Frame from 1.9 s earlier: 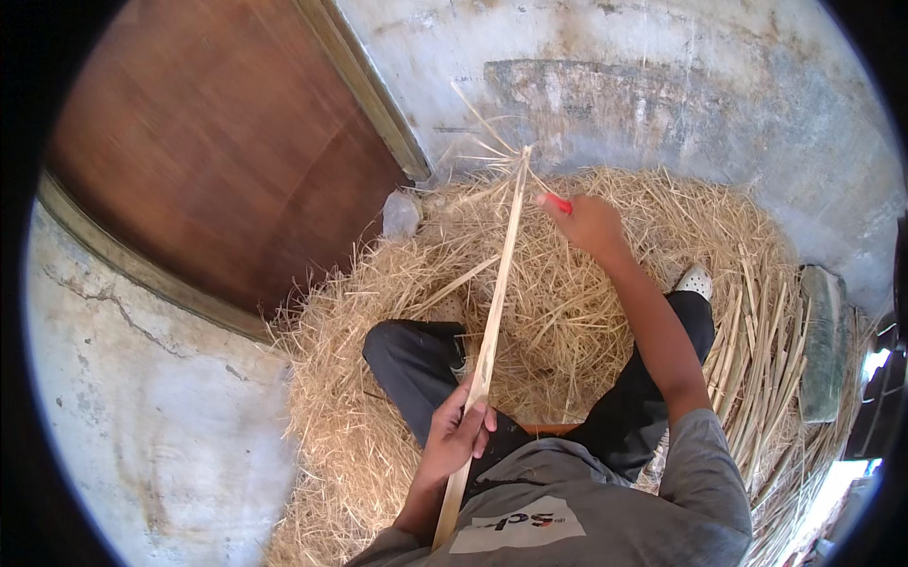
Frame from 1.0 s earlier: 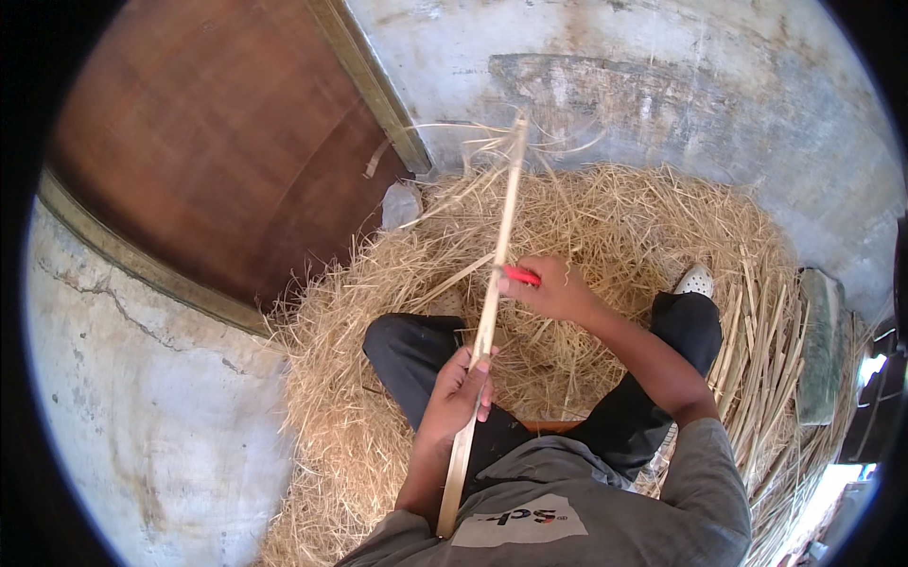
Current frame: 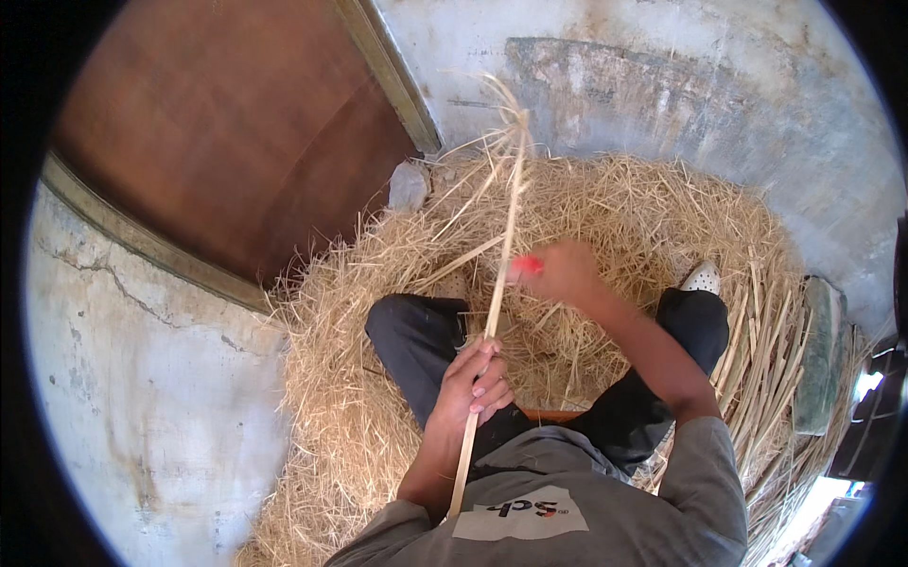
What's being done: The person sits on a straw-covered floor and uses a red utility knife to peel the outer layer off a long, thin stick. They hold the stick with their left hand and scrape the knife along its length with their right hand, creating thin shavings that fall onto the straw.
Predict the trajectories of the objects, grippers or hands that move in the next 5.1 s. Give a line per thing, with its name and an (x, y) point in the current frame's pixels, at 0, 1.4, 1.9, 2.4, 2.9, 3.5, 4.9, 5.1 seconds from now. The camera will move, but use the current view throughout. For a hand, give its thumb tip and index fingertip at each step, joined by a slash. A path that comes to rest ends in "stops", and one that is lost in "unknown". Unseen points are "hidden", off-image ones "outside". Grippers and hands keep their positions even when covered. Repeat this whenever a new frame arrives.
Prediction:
long thin bamboo strip: (495, 306) (482, 318) (480, 311) (495, 322) (532, 321) (495, 296) (530, 317) (500, 304)
red utility knife: (528, 265) (511, 305) (510, 300) (540, 240) (595, 171) (523, 290) (602, 160) (570, 203)
left hand: (483, 345)/(497, 347) (467, 362)/(475, 364) (467, 363)/(477, 366) (478, 373)/(488, 378) (504, 382)/(514, 394) (487, 347)/(501, 355) (509, 386)/(517, 395) (490, 370)/(502, 376)
right hand: (507, 283)/(540, 271) (493, 322)/(526, 305) (492, 309)/(525, 292) (520, 241)/(545, 244) (576, 162)/(605, 185) (504, 313)/(539, 290) (584, 150)/(608, 169) (544, 203)/(573, 221)

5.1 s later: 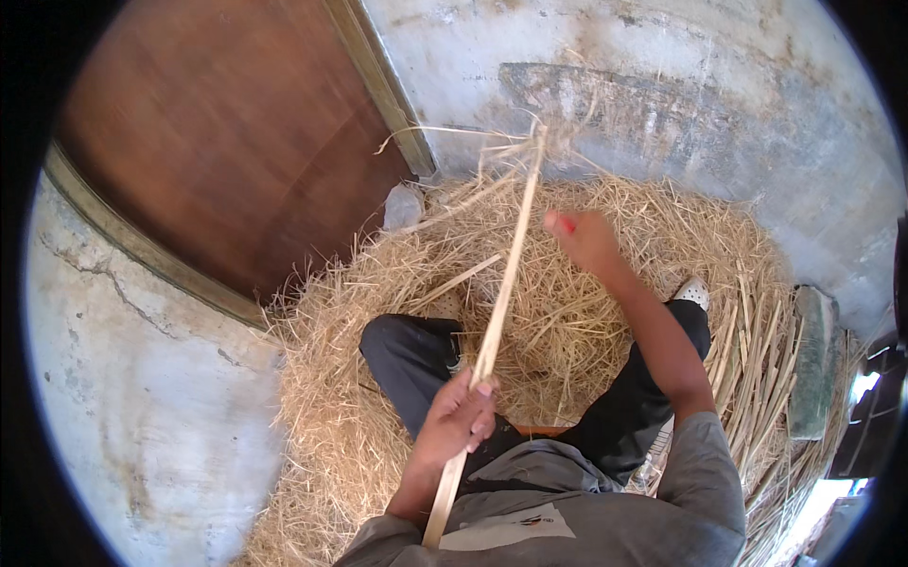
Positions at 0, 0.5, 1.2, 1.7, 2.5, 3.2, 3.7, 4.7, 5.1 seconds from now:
long thin bamboo strip: (498, 319) (495, 313) (497, 316) (497, 315) (532, 325) (489, 312) (490, 311) (496, 320) (508, 325)
red utility knife: (566, 224) (517, 314) (515, 322) (528, 272) (599, 180) (514, 312) (523, 283) (539, 232) (564, 197)
left hand: (488, 381)/(499, 388) (485, 365)/(493, 372) (479, 368)/(491, 373) (483, 363)/(495, 367) (513, 383)/(522, 394) (487, 361)/(494, 366) (486, 363)/(493, 366) (495, 363)/(499, 370) (501, 381)/(508, 386)
right hand: (542, 224)/(568, 242) (501, 322)/(536, 303) (500, 324)/(525, 304) (508, 286)/(544, 274) (584, 164)/(600, 194) (495, 321)/(529, 302) (498, 311)/(532, 296) (517, 253)/(550, 245) (547, 196)/(571, 205)

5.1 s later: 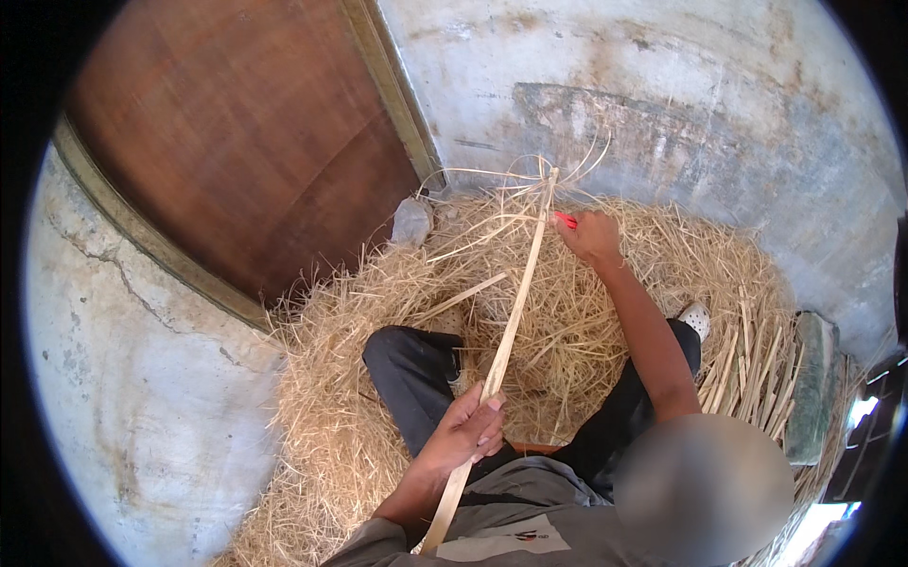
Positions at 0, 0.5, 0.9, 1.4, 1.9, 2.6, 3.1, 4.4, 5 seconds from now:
long thin bamboo strip: (506, 344) (526, 326) (495, 319) (491, 320) (503, 321) (504, 321) (504, 322) (496, 333) (521, 335)
red utility knife: (566, 220) (590, 216) (518, 332) (524, 291) (555, 219) (579, 234) (553, 263) (524, 305) (584, 219)
left hand: (497, 398)/(503, 404) (512, 385)/(521, 389) (493, 368)/(503, 368) (490, 371)/(499, 371) (498, 379)/(507, 381) (501, 379)/(512, 370) (494, 359)/(506, 363) (491, 380)/(501, 386) (506, 389)/(517, 394)
right hand: (550, 219)/(573, 229) (581, 184)/(588, 227) (502, 349)/(537, 327) (505, 304)/(540, 293) (527, 228)/(559, 237) (552, 225)/(571, 254) (523, 265)/(534, 276) (508, 309)/(545, 301) (562, 215)/(586, 241)

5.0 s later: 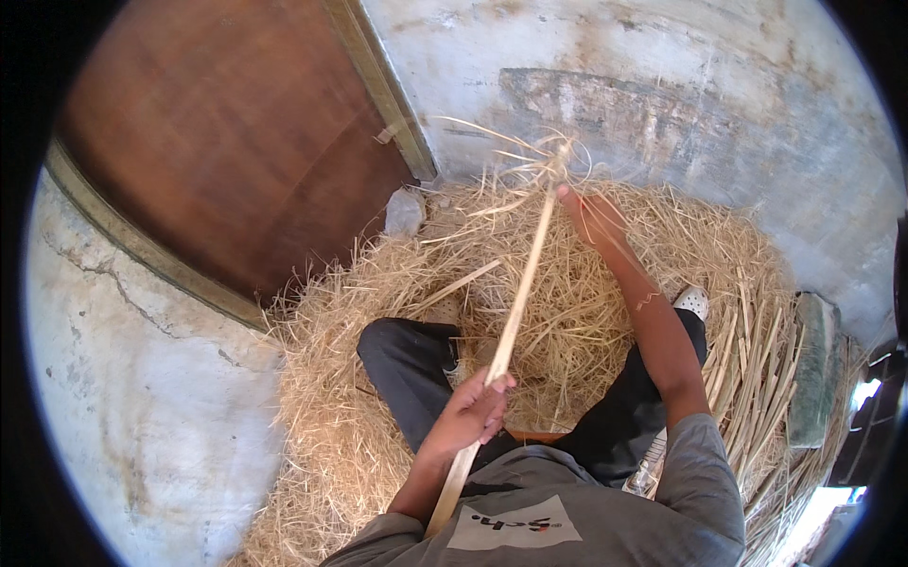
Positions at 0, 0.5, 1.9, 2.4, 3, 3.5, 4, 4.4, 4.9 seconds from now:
long thin bamboo strip: (514, 323) (486, 323) (502, 320) (481, 332) (480, 326) (513, 331) (480, 324) (499, 324) (509, 340)
red utility knife: (576, 203) (514, 300) (571, 217) (506, 322) (507, 293) (574, 199) (506, 313) (548, 227) (565, 218)
left hand: (500, 378)/(511, 383) (489, 364)/(497, 369) (494, 386)/(507, 374) (481, 388)/(479, 352) (480, 385)/(488, 357) (500, 403)/(512, 376) (477, 377)/(480, 344) (487, 383)/(497, 354) (496, 411)/(506, 378)
right hand: (553, 199)/(579, 225) (495, 328)/(533, 300) (543, 216)/(565, 237) (490, 337)/(529, 317) (490, 311)/(528, 292) (551, 194)/(584, 217) (485, 339)/(525, 317) (514, 250)/(549, 255) (538, 214)/(565, 237)

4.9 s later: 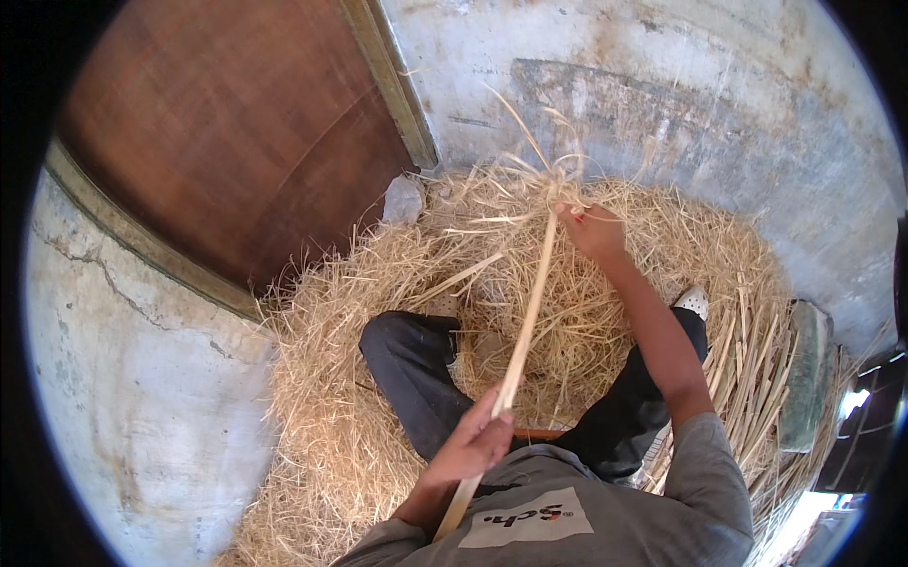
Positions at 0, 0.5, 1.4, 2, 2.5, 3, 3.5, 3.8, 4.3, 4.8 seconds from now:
long thin bamboo strip: (524, 340) (495, 320) (509, 330) (532, 340) (489, 329) (509, 334) (525, 338) (527, 335) (505, 335) (504, 334)
red utility knife: (577, 215) (517, 317) (549, 235) (584, 200) (510, 325) (547, 256) (567, 222) (576, 210) (541, 269) (536, 275)
left hand: (510, 414)/(519, 379) (489, 379)/(490, 344) (503, 407)/(500, 363) (519, 417)/(517, 373) (489, 386)/(485, 344) (504, 408)/(497, 359) (512, 419)/(505, 367) (510, 422)/(505, 373) (496, 410)/(492, 364) (502, 412)/(490, 360)
right hand: (551, 210)/(576, 235) (503, 329)/(541, 312) (526, 239)/(547, 246) (562, 195)/(590, 209) (495, 346)/(528, 322) (529, 259)/(554, 266) (539, 226)/(551, 231) (558, 201)/(574, 220) (517, 287)/(534, 277) (514, 288)/(544, 274)

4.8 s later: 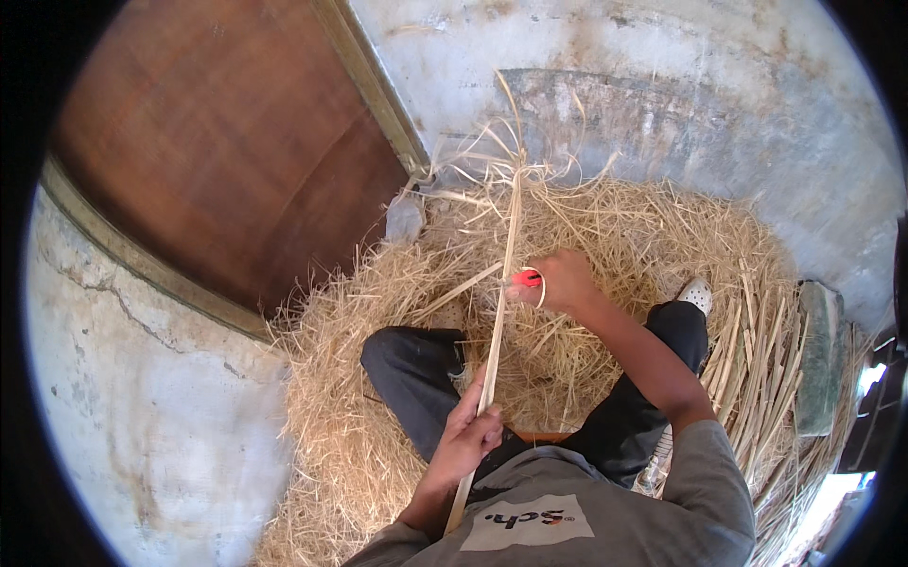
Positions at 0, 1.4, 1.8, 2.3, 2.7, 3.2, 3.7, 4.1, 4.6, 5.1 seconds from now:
long thin bamboo strip: (497, 337) (501, 335) (499, 336) (521, 339) (494, 331) (494, 336) (503, 334) (517, 333) (489, 334) (492, 334)
red utility knife: (528, 279) (537, 282) (533, 276) (581, 197) (526, 302) (530, 292) (544, 252) (576, 207) (517, 320) (522, 307)
left hand: (498, 413)/(486, 364) (491, 398)/(493, 355) (490, 403)/(499, 364) (504, 413)/(518, 379) (471, 378)/(497, 376) (474, 378)/(492, 392) (480, 390)/(496, 405) (499, 395)/(510, 409) (483, 382)/(495, 393) (486, 385)/(494, 398)
right hand: (506, 293)/(536, 277) (515, 303)/(546, 289) (515, 295)/(552, 277) (559, 189)/(573, 200) (510, 310)/(534, 301) (506, 325)/(539, 300) (521, 263)/(546, 253) (571, 179)/(586, 221) (500, 331)/(530, 321) (504, 322)/(539, 299)

